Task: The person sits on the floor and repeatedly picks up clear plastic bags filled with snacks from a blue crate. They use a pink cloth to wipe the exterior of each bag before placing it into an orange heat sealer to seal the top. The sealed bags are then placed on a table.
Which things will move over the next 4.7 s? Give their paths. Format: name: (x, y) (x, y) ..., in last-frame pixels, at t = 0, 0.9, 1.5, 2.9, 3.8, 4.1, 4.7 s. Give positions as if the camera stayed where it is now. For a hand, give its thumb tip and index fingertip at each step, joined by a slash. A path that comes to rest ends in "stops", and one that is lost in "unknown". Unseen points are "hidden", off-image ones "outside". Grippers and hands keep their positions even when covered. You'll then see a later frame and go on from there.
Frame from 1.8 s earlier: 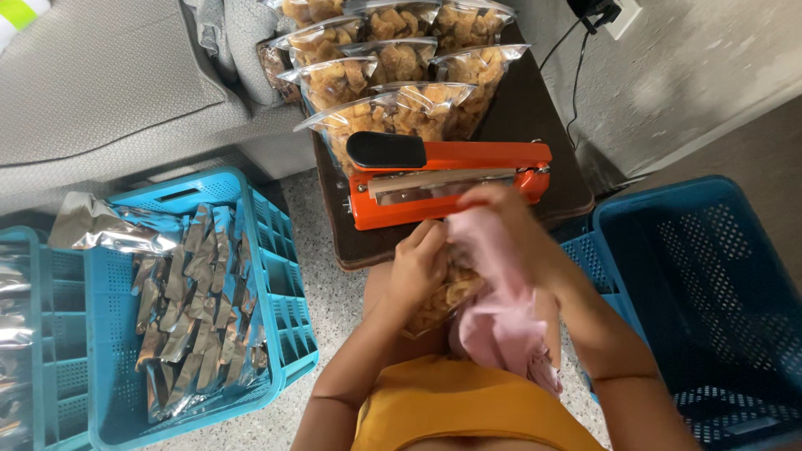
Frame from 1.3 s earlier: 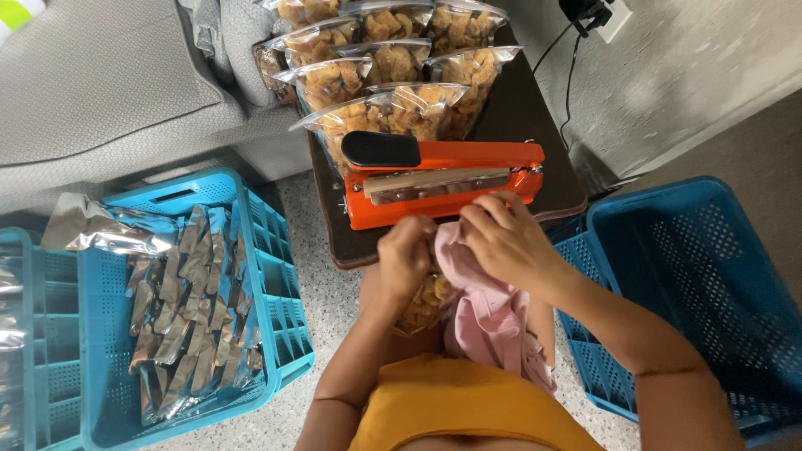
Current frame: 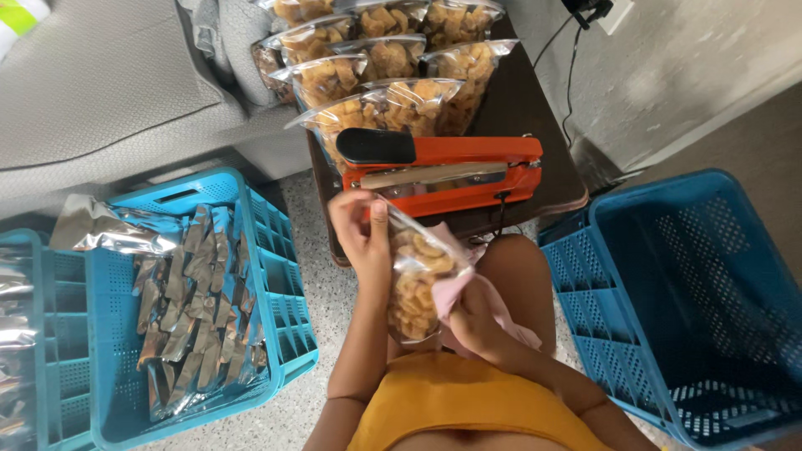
pink cloth: (476, 298) (461, 270) (463, 259) (490, 296) (476, 287) (471, 289) (461, 291)
clear and foil snack bag: (420, 273) (425, 258) (389, 209) (451, 248) (539, 56) (502, 102) (467, 103)
left hand: (380, 205)/(375, 205) (452, 292)/(415, 241) (383, 250)/(362, 225) (463, 299)/(436, 212) (520, 14)/outside (478, 74)/(491, 67) (364, 139)/(345, 115)
right hand: (444, 297)/(449, 312) (432, 265)/(438, 225) (425, 276)/(449, 221) (443, 291)/(479, 237) (501, 240)/(496, 219) (496, 242)/(493, 221) (465, 274)/(483, 231)

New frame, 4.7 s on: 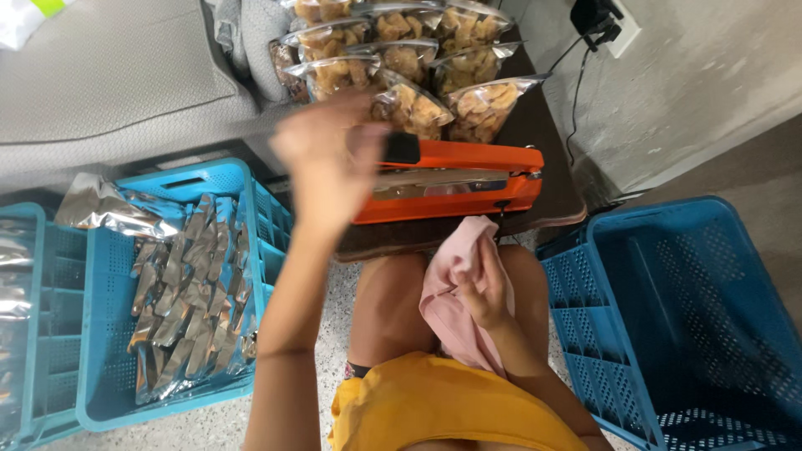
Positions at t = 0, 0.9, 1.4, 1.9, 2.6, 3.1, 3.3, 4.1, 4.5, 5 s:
pink cloth: (457, 291) (444, 272) (445, 271) (442, 273) (418, 287) (461, 321) (463, 296) (483, 284) (485, 291) (492, 286)
clear and foil snack bag: (113, 209) (106, 208) (108, 212) (104, 205) (259, 236) (426, 263) (419, 252) (413, 238) (440, 237) (445, 242)
left hand: (375, 132)/(360, 107) (85, 211)/(35, 210) (120, 201)/(45, 204) (112, 187)/(97, 198) (234, 269)/(245, 267) (435, 300)/(421, 278) (464, 319)/(445, 267) (402, 194)/(402, 193) (447, 199)/(446, 196) (465, 220)/(456, 194)
right hand: (462, 274)/(482, 235) (457, 247)/(492, 231) (452, 240)/(468, 225) (450, 240)/(464, 225) (419, 296)/(425, 303) (444, 295)/(463, 281) (435, 294)/(448, 249) (535, 239)/(514, 217) (516, 269)/(526, 230) (585, 245)/(549, 208)

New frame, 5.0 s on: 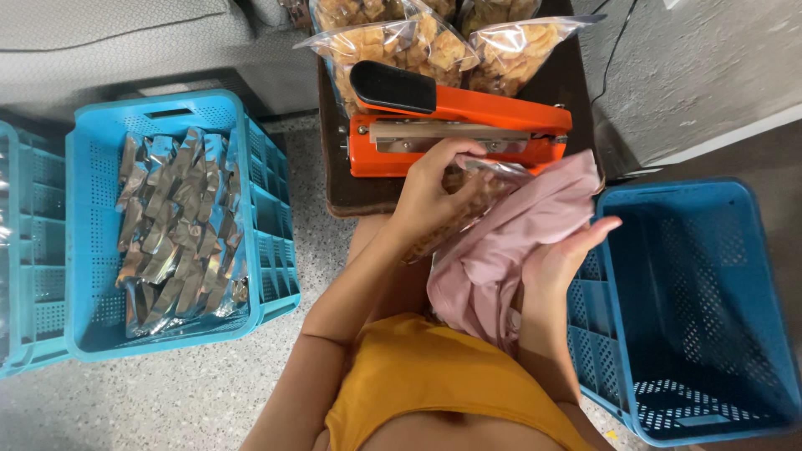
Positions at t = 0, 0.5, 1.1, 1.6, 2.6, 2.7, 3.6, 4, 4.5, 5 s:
pink cloth: (504, 251) (492, 257) (495, 253) (519, 257) (552, 239) (527, 239) (505, 249) (507, 254) stops
clear and foil snack bag: (466, 200) (461, 202) (447, 202) (448, 203) (451, 207) (443, 207) (458, 202) (465, 205) (460, 209) (457, 209)
left hand: (487, 177)/(481, 147) (467, 181)/(470, 159) (452, 168)/(446, 152) (451, 172)/(445, 155) (462, 176)/(456, 158) (464, 178)/(457, 159) (470, 182)/(467, 161) (468, 178)/(477, 164) (466, 173)/(476, 159) (459, 177)/(472, 169)
right hand: (614, 217)/(578, 172) (511, 214)/(569, 171) (545, 212)/(543, 207) (608, 229)/(612, 228) (500, 208)/(538, 159) (488, 212)/(529, 157) (495, 191)/(512, 156) (500, 188)/(499, 171) (473, 231)/(482, 157) (478, 208)/(485, 164)

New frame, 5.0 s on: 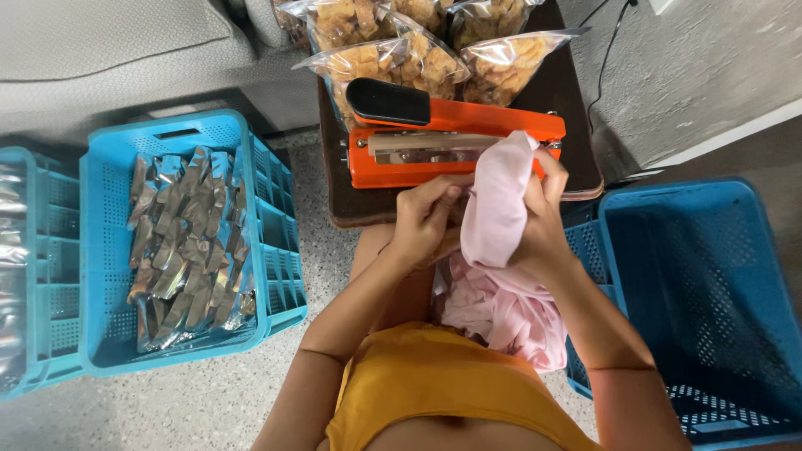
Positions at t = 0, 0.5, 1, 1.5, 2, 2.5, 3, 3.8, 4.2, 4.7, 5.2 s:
pink cloth: (501, 263) (541, 252) (510, 282) (503, 292) (504, 294) (481, 258) (475, 250) (493, 268) (491, 278) (490, 246) (495, 296)
clear and foil snack bag: (456, 219) (449, 218) (456, 230) (448, 256) (439, 230) (435, 209) (399, 181) (396, 170) (466, 163) (493, 190) (484, 178)
left hand: (457, 188)/(470, 179) (446, 180)/(440, 179) (477, 228)/(465, 196) (470, 222)/(469, 207) (386, 147)/(404, 156) (445, 218)/(442, 171) (394, 251)/(391, 192) (326, 212)/(355, 166) (400, 190)/(435, 146) (480, 262)/(454, 178) (408, 186)/(460, 150)
right hand: (478, 217)/(482, 174) (519, 205)/(546, 162) (482, 225)/(499, 188) (473, 234)/(487, 206) (432, 261)/(450, 226) (431, 263)/(449, 223) (415, 266)/(432, 223) (457, 241)/(484, 199) (476, 280)/(503, 224) (457, 208)/(510, 158) (514, 288)/(508, 248)

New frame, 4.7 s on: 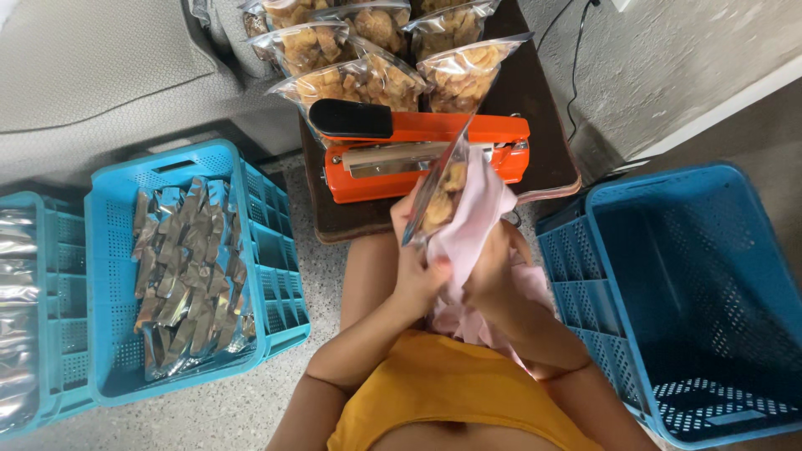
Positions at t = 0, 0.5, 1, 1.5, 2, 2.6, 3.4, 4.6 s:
pink cloth: (479, 251) (490, 300) (477, 284) (477, 284) (477, 284) (477, 284) (477, 257) (458, 253)
clear and foil snack bag: (441, 194) (434, 183) (586, 157) outside outside outside hidden hidden
clear and foil snack bag: hidden hidden hidden hidden hidden (196, 283) (172, 282) (379, 250)
left hand: (445, 263)/(422, 186) (373, 198)/(426, 160) (498, 209)/(482, 145) (334, 202)/(338, 194) (321, 202)/(322, 192) (200, 260)/(186, 262) (172, 277)/(175, 284) (380, 189)/(364, 190)
right hand: (430, 215)/(473, 163) (496, 288)/(487, 249) (558, 198)/(584, 145) outside outside (503, 261)/(519, 269) (461, 229)/(470, 191) (402, 222)/(417, 170)

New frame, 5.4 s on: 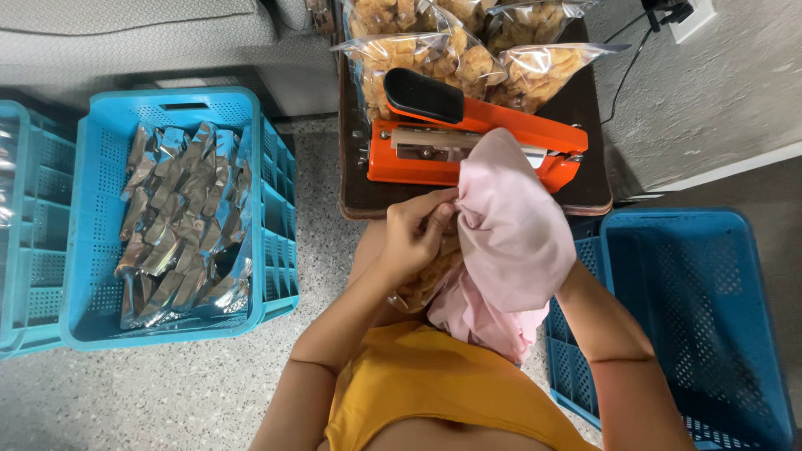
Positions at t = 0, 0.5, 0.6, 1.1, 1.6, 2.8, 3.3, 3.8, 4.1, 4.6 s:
pink cloth: (505, 244) (497, 251) (497, 248) (498, 251) (486, 256) (490, 282) (462, 255) (463, 255) (471, 252) (494, 275)
clear and foil snack bag: (429, 257) (421, 262) (422, 262) (415, 231) (413, 245) (451, 235) (417, 187) (386, 182) (397, 195) (395, 170)
left hand: (447, 200)/(454, 189) (448, 193)/(453, 192) (452, 194)/(454, 195) (429, 172)/(429, 177) (432, 188)/(438, 186) (420, 149)/(418, 145) (448, 214)/(456, 192) (384, 224)/(414, 212) (426, 250)/(423, 239) (332, 186)/(357, 144)
right hand: (462, 196)/(473, 143) (458, 211)/(468, 162) (455, 205)/(466, 156) (467, 203)/(476, 155) (440, 199)/(444, 155) (438, 264)/(452, 227) (434, 260)/(448, 222) (406, 239)/(422, 208) (430, 217)/(446, 188) (457, 236)/(469, 206)

